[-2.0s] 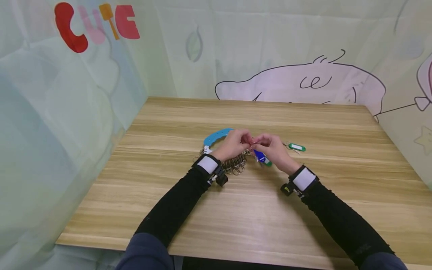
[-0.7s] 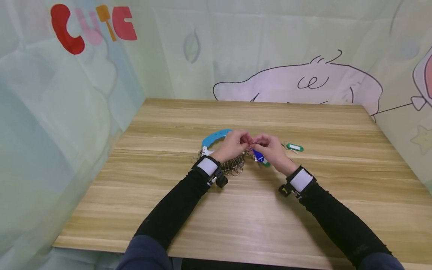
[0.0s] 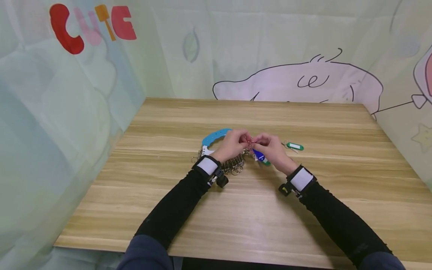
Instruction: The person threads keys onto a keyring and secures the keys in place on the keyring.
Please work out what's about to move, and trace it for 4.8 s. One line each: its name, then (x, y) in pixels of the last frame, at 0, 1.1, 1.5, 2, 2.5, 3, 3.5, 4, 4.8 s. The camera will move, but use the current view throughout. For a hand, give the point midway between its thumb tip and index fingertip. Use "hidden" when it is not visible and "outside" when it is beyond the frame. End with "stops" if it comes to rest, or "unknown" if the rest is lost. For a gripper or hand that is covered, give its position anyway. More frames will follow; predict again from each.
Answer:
key with blue tag: (258, 154) (259, 155) (262, 146) (264, 145) (265, 151) (264, 155) stops
key with blue tag: hidden hidden hidden hidden (285, 160) (285, 158) (279, 150) (271, 147) (262, 159)
left hand: (241, 143) (239, 143) (238, 143) (240, 143) (234, 161) (235, 159) (236, 165) (238, 158) (239, 152)
right hand: (243, 144) (242, 145) (250, 143) (253, 141) (260, 142) (270, 149) (270, 142) (257, 139) (244, 154)

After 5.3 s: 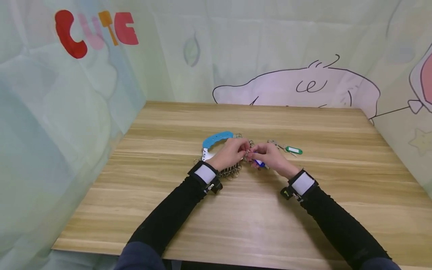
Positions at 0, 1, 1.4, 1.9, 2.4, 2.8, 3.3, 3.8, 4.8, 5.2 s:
key with blue tag: (259, 162) (258, 163) (257, 163) (255, 164) (254, 164) (256, 156) (255, 153) stops

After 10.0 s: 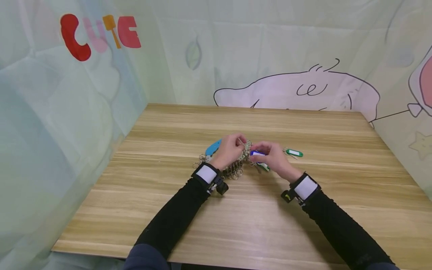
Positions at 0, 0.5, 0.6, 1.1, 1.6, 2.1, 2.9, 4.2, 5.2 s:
key with blue tag: (257, 154) (262, 146) (261, 146) (264, 148) (267, 158) (267, 158) (267, 158) hidden hidden
key with green tag: (294, 153) (294, 153) (294, 153) (294, 153) hidden hidden (274, 148) (256, 162) (258, 162)
left hand: (236, 144) (238, 146) (238, 146) (238, 152) (235, 161) (237, 160) (239, 156) (239, 150) (240, 149)
right hand: (241, 153) (248, 147) (248, 147) (251, 149) (267, 145) (277, 153) (259, 140) (239, 153) (244, 153)

